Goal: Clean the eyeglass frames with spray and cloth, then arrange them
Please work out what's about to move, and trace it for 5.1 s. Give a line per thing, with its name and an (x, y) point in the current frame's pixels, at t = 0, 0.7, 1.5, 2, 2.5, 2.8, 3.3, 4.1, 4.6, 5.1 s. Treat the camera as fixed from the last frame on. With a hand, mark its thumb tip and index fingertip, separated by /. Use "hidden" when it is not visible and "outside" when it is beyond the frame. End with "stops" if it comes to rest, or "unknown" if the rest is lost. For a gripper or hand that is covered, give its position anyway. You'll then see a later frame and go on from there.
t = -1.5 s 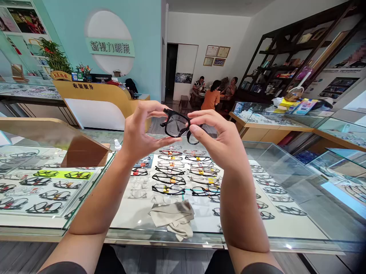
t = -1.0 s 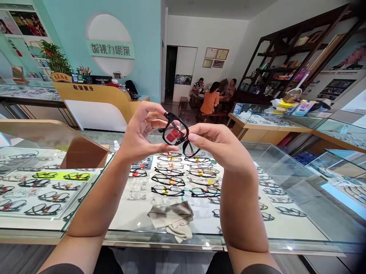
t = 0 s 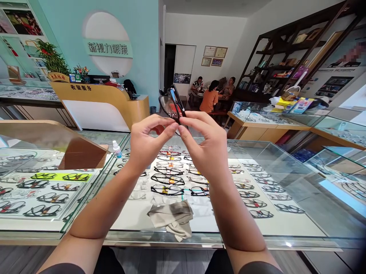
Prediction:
black eyeglasses with red tag: (173, 107) (172, 127) (129, 190) (128, 190) (131, 186) stops
black eyeglasses with red tag: (139, 174) (139, 174) (139, 174) (139, 174) (137, 177) (134, 177) (166, 137) (179, 123) stops
left hand: (181, 124)/(177, 126) (173, 130)/(164, 133) (126, 181)/(124, 182) (124, 183)/(123, 182) (129, 171)/(129, 171) (126, 169)/(126, 170) (160, 136)/(150, 137) (180, 126)/(171, 128) stops
right hand: (179, 127)/(172, 122) (187, 127)/(195, 136) (195, 134)/(201, 144) (194, 136)/(202, 144) (195, 147)/(202, 146) (205, 147)/(211, 147) (207, 135)/(214, 136) (184, 131)/(197, 125) (179, 132)/(194, 127) (179, 131)/(195, 126)

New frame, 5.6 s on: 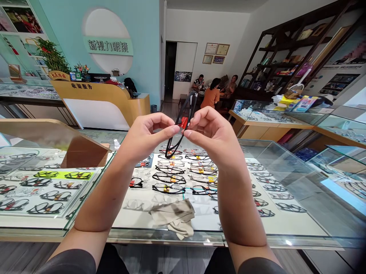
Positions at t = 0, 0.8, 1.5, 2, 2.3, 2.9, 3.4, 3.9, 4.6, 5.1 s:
black eyeglasses with red tag: (181, 125) (177, 118) (174, 120) (175, 120) (177, 120) (169, 109) (183, 113) (199, 108) (199, 107) (194, 112)
small white spray bottle: (117, 145) hidden hidden hidden hidden hidden hidden hidden (117, 144) (127, 147)
left hand: (183, 127)/(174, 131) (174, 123)/(165, 126) (174, 125)/(164, 128) (175, 127)/(165, 129) (175, 127)/(164, 129) (170, 116)/(159, 119) (171, 122)/(163, 124) (121, 129)/(122, 134) (125, 151)/(117, 144) unknown
right hand: (179, 133)/(195, 127) (205, 116)/(216, 115) (192, 122)/(195, 118) (174, 133)/(183, 112) (177, 132)/(186, 108) (181, 139)/(178, 120) (165, 136)/(166, 130) (175, 134)/(174, 127) (176, 136)/(175, 128) (176, 136)/(172, 130)

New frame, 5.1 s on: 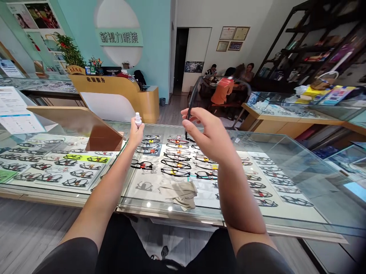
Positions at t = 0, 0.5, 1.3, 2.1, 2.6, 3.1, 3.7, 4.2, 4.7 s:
black eyeglasses with red tag: (200, 100) (183, 136) (182, 136) (184, 136) (184, 137) (184, 136) (196, 132) stops
small white spray bottle: (140, 134) (156, 137) (166, 140) (142, 134) (133, 132) (132, 131) (134, 135) stops
right hand: (183, 122)/(180, 117) (177, 142)/(173, 141) (178, 142)/(172, 141) (182, 139)/(176, 137) (181, 140)/(175, 138) (182, 139)/(176, 137) (192, 132)/(186, 130) stops

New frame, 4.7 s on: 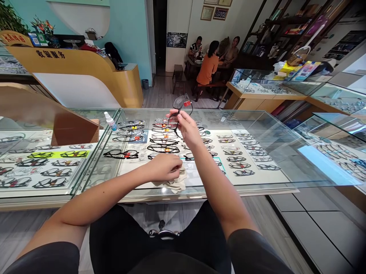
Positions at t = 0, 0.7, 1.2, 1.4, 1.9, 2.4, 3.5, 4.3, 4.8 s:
black eyeglasses with red tag: (180, 112) (181, 113) (174, 117) (174, 118) (169, 121) (164, 123) (157, 127) (159, 129) (159, 125)
beige cleaning cloth: (174, 180) (160, 149) (149, 125) (150, 122) (148, 121) (150, 122) (152, 125) (152, 130) (152, 125)
right hand: (177, 114)/(170, 113) (182, 111)/(174, 111) (178, 114)/(170, 115) (173, 117)/(168, 116) (169, 121)/(162, 124) (164, 126)/(158, 131) (156, 134)/(151, 143) (160, 133)/(158, 143) (162, 129)/(156, 137)

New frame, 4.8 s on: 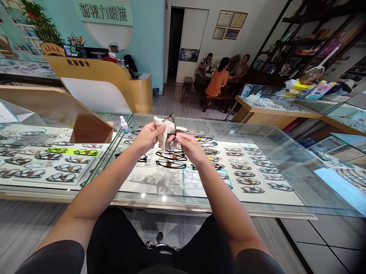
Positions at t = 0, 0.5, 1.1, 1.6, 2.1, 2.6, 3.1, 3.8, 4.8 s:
black eyeglasses with red tag: (172, 132) (179, 128) (177, 129) (178, 128) (178, 127) (182, 127) (199, 118) (198, 119) (173, 132)
beige cleaning cloth: (166, 132) (171, 148) (170, 151) (168, 148) (168, 145) (167, 143) (172, 165) (177, 188) (178, 180)
left hand: (167, 125)/(166, 127) (175, 138)/(181, 139) (181, 151)/(177, 140) (176, 133)/(173, 136) (180, 140)/(176, 135) (171, 129)/(175, 136) unknown
right hand: (174, 136)/(167, 143) (181, 130)/(172, 134) (177, 132)/(168, 136) (174, 134)/(163, 140) (176, 132)/(167, 135) (180, 130)/(173, 130) (201, 120)/(193, 117) (200, 120)/(191, 117) (182, 134)/(179, 144)

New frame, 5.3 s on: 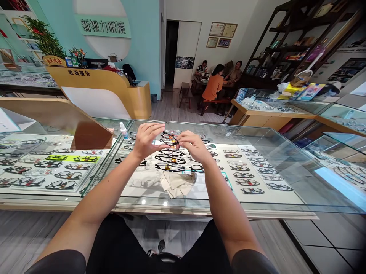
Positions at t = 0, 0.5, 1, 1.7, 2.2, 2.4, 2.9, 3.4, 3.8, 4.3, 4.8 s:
black eyeglasses with red tag: (170, 139) (173, 132) (171, 128) (174, 73) (173, 77) stops
left hand: (171, 147)/(165, 131) (165, 139)/(153, 122) (165, 135)/(150, 119) (164, 92)/(135, 55) (165, 92)/(137, 60) (167, 93)/(137, 59) (163, 91)/(135, 59) (166, 95)/(136, 60) (168, 96)/(137, 62) stops
right hand: (178, 143)/(177, 151) (179, 140)/(183, 126) (177, 136)/(189, 123) (187, 92)/(213, 58) (186, 96)/(208, 66) (186, 96)/(207, 68) (184, 96)/(205, 70) (184, 96)/(204, 69) (186, 96)/(205, 69) (188, 96)/(207, 67) (189, 94)/(209, 64)

